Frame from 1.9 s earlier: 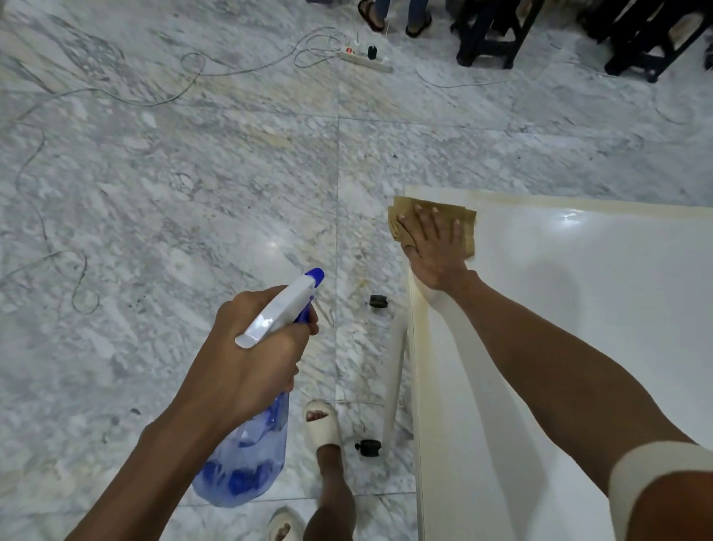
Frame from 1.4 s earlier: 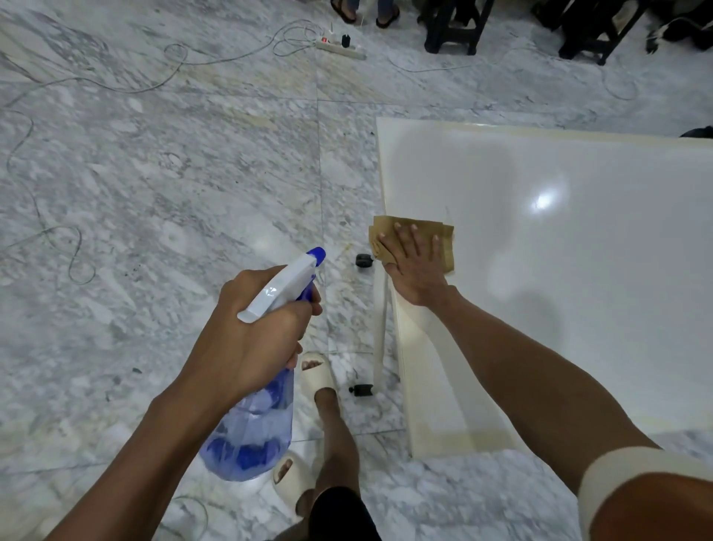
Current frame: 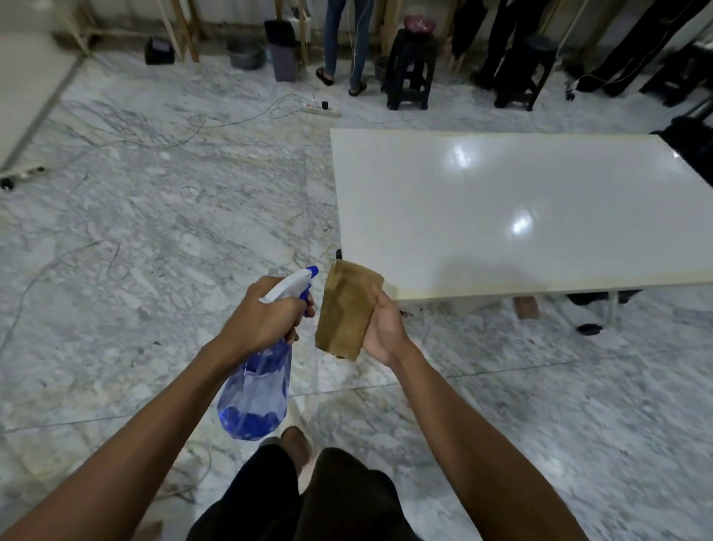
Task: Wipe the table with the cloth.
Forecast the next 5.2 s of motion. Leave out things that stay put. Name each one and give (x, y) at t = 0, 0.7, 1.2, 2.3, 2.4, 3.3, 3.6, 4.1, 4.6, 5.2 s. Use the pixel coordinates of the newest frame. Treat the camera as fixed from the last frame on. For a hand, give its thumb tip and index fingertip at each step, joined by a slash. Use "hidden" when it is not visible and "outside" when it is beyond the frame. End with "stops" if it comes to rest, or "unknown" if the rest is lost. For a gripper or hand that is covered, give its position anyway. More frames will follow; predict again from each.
blue spray bottle with white trigger head: (265, 363) (220, 183) (245, 133) (257, 121) (257, 119) (257, 163) (265, 173) (273, 203) (256, 263) (276, 308)
folded tan cloth: (348, 309) (301, 143) (324, 151) (348, 139) (346, 134) (348, 148) (350, 159) (354, 186) (358, 226) (365, 271)
left hand: (292, 311)/(304, 316) (254, 145)/(251, 158) (265, 105)/(267, 114) (268, 104)/(271, 115) (268, 101)/(270, 113) (269, 143)/(270, 150) (275, 155)/(277, 156) (284, 178)/(286, 181) (272, 232)/(271, 236) (296, 268)/(297, 277)
right hand: (370, 283)/(345, 289) (328, 129)/(305, 133) (331, 123)/(322, 141) (329, 134)/(344, 125) (327, 127)/(345, 118) (332, 147)/(346, 135) (333, 158)/(346, 144) (337, 187)/(349, 169) (340, 229)/(354, 207) (343, 274)/(356, 253)

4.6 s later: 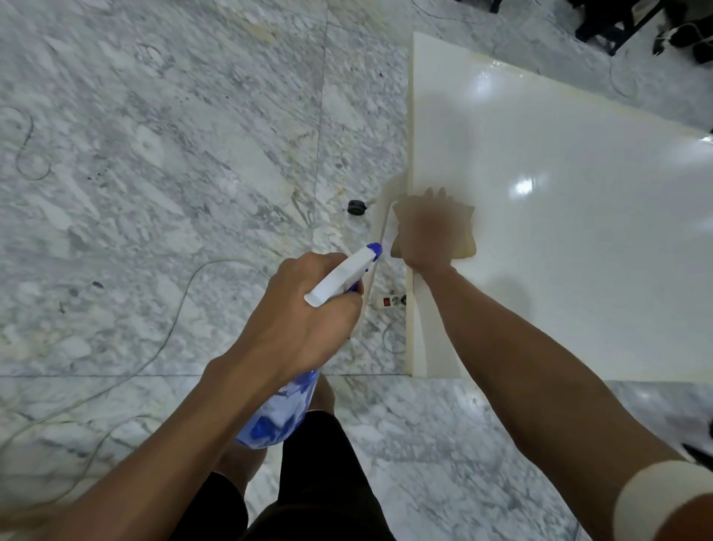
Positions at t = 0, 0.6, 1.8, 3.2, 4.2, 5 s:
blue spray bottle with white trigger head: (301, 363) (345, 503) outside outside outside outside
folded tan cloth: (433, 228) (440, 319) (556, 502) outside (674, 386) (409, 334)
left hand: (337, 290)/(334, 297) (402, 431)/(384, 416) outside outside outside outside/(658, 523)
right hand: (404, 225)/(432, 194) (408, 321)/(429, 281) (607, 491)/(604, 489) outside outside/(644, 377) (434, 377)/(401, 355)

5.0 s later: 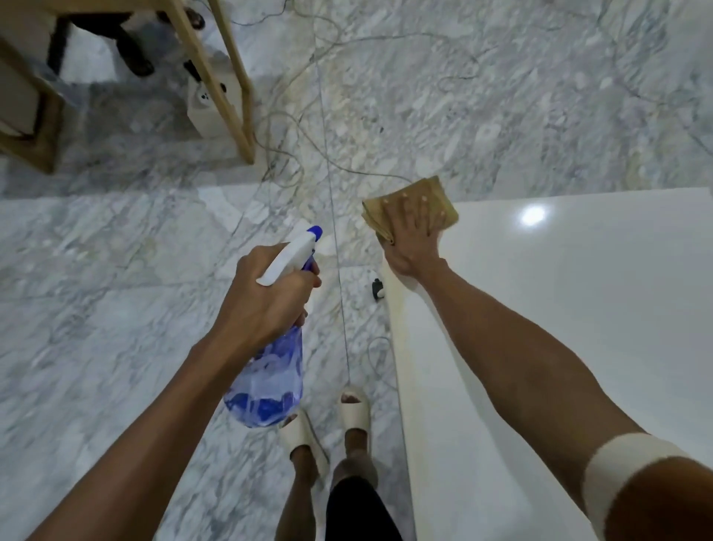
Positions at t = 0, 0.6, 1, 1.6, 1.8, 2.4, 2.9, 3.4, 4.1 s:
blue spray bottle with white trigger head: (275, 340) (313, 385) (286, 534) outside outside outside outside outside hidden
folded tan cloth: (410, 210) (408, 252) (416, 340) (437, 492) outside outside outside outside outside
left hand: (298, 281)/(312, 282) (336, 326)/(353, 327) (319, 469)/(338, 467) outside outside outside outside outside unknown
right hand: (378, 240)/(390, 220) (377, 280)/(387, 250) (381, 372)/(394, 334) (396, 532)/(411, 475) outside/(417, 534) outside outside outside outside

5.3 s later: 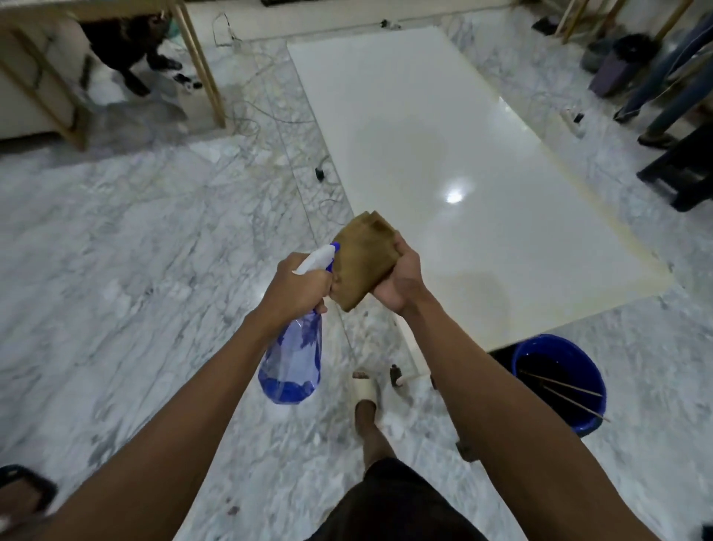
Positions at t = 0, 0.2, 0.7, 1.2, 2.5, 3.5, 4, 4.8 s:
blue spray bottle with white trigger head: (295, 332) (285, 259) (255, 136) (219, 45) (233, 34) (248, 52) (249, 70) (272, 127)
folded tan cloth: (363, 258) (347, 203) (302, 100) (270, 32) (299, 48) (306, 62) (315, 83) (337, 135)
left hand: (319, 284)/(327, 288) (305, 219)/(313, 219) (264, 106)/(272, 105) (236, 17)/(238, 28) (240, 19)/(244, 23) (253, 34)/(257, 41) (257, 49)/(261, 56) (283, 103)/(288, 110)
right hand: (395, 236)/(364, 240) (376, 181)/(346, 189) (327, 77)/(301, 91) (288, 13)/(269, 25) (283, 52)/(296, 50) (292, 64)/(302, 51) (300, 85)/(311, 71) (320, 139)/(331, 120)

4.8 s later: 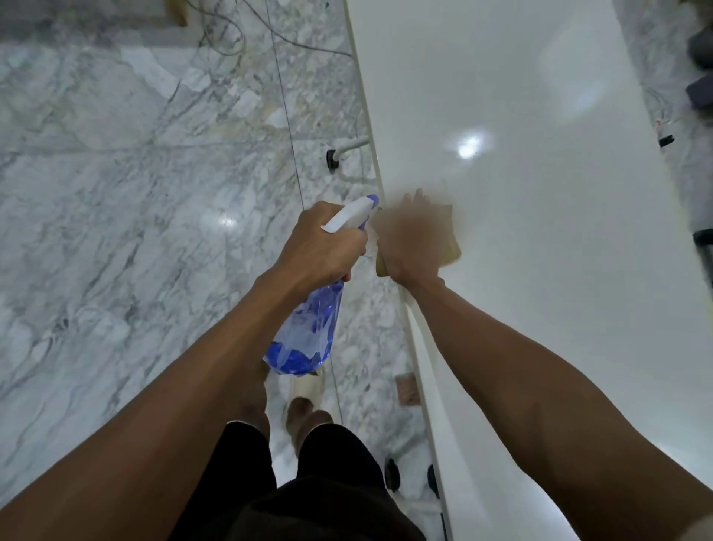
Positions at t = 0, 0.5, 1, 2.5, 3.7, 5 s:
blue spray bottle with white trigger head: (316, 297) (345, 483) outside outside outside outside
folded tan cloth: (417, 238) (444, 372) (477, 516) outside outside outside
left hand: (349, 240)/(355, 245) (386, 433)/(388, 423) outside outside outside outside
right hand: (383, 237)/(410, 200) (410, 371)/(440, 330) (442, 521)/(469, 467) outside outside outside

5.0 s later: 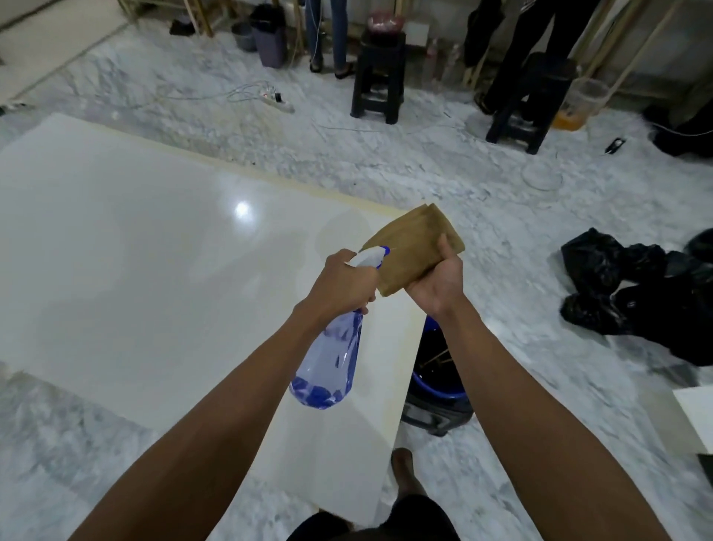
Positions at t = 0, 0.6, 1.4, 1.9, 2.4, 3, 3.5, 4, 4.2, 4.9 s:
blue spray bottle with white trigger head: (335, 335) (388, 263) (367, 305) (345, 408) outside outside outside (412, 351) (427, 319) (435, 261)
folded tan cloth: (412, 248) (454, 197) (424, 239) (407, 312) (383, 407) outside (372, 434) (460, 277) (466, 257) (438, 232)
left hand: (375, 265)/(367, 281) (408, 218)/(405, 231) (375, 264)/(381, 269) (363, 357)/(361, 352) (313, 525)/(319, 509) outside (343, 520)/(345, 489) (442, 295)/(433, 307) (460, 263)/(448, 278) (443, 234)/(449, 237)
right hand: (441, 238)/(409, 241) (442, 198)/(443, 187) (408, 258)/(410, 238) (385, 334)/(391, 305) (357, 437)/(364, 397) outside (414, 400)/(371, 401) (499, 255)/(458, 260) (496, 236)/(466, 240) (416, 236)/(425, 223)

